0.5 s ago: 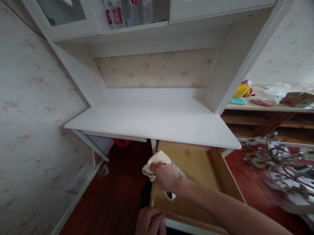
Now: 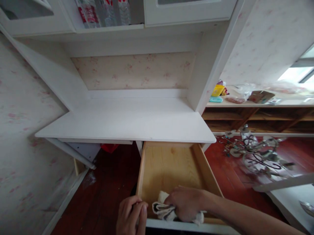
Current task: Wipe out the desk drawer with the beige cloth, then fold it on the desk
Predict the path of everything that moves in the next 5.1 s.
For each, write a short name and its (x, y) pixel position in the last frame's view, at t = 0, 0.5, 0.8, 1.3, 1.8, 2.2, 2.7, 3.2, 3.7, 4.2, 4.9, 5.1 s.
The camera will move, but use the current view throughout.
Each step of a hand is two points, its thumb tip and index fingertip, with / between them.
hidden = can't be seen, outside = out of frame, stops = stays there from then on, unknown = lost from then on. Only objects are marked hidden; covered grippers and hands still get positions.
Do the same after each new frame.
beige patterned cloth: (174, 209) (215, 192) (222, 192) (209, 174) (194, 152) (221, 183) (201, 177) (150, 175) (224, 170) (216, 171) (187, 157) (189, 155)
white-fronted wooden drawer: (176, 181) (176, 182) (175, 183) (176, 181) (178, 180) (175, 175) (175, 165) (178, 166) (174, 163) (172, 151) (170, 148) (170, 148)
left hand: (140, 207)/(147, 206) (156, 206)/(159, 208) (158, 208)/(160, 212) (158, 209)/(158, 218) (158, 208)/(159, 214) (159, 198)/(160, 201) (160, 195)/(164, 193) (158, 200)/(162, 197) (160, 188)/(164, 182) (160, 162)/(162, 155) (144, 138)/(145, 135) (127, 129)/(123, 126)
right hand: (181, 214)/(172, 218) (230, 195)/(207, 187) (229, 211)/(208, 203) (200, 178)/(197, 180) (190, 155)/(185, 155) (237, 186)/(211, 167) (204, 182)/(189, 173) (143, 186)/(138, 180) (233, 169)/(220, 158) (218, 170)/(216, 165) (187, 155)/(189, 154) unknown

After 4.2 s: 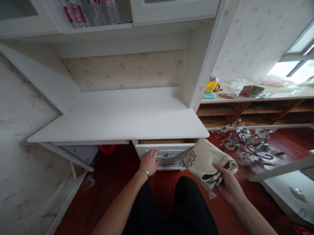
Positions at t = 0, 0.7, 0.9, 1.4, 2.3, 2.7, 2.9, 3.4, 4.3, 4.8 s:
beige patterned cloth: (209, 163) (183, 153) (184, 150) (187, 145) (143, 149) (166, 153) (180, 152) (186, 145) (145, 153) (177, 153)
left hand: (156, 159)/(158, 152) (139, 137)/(140, 134) (122, 129)/(118, 126) (124, 129)/(120, 126) unknown
right hand: (210, 163)/(208, 158) (183, 151)/(184, 149) unknown

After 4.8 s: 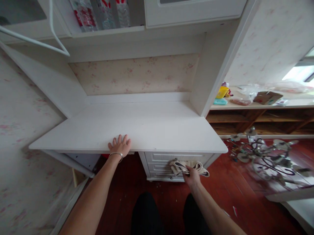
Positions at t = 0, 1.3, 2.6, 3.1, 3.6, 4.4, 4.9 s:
beige patterned cloth: (189, 168) (152, 165) (165, 131) (151, 129) stops
right hand: (184, 166)/(187, 163) (151, 162)/(152, 158) (164, 131)/(164, 126) (167, 144)/(167, 142) (213, 134)/(217, 138) stops

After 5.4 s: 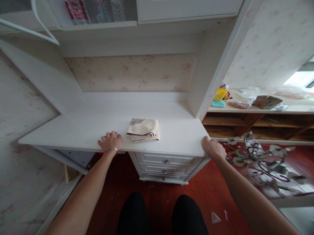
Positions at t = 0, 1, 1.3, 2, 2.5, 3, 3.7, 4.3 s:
white-fronted wooden drawer: (167, 159) (167, 159) (167, 159) (167, 159) (167, 159) (167, 159) (166, 159) (171, 172)
right hand: (206, 137)/(210, 143) (206, 137)/(211, 143) (206, 137)/(211, 143) (206, 137)/(211, 143) (207, 138)/(211, 144) (216, 148)/(216, 149) (166, 162)/(165, 165) (167, 193)/(166, 199)

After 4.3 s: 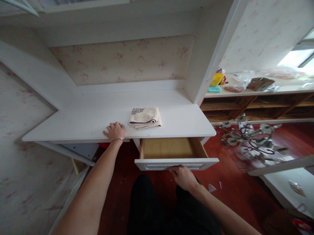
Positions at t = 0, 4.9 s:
beige patterned cloth: (145, 117) (155, 154)
left hand: (121, 125)/(120, 125) (158, 162)/(165, 154)

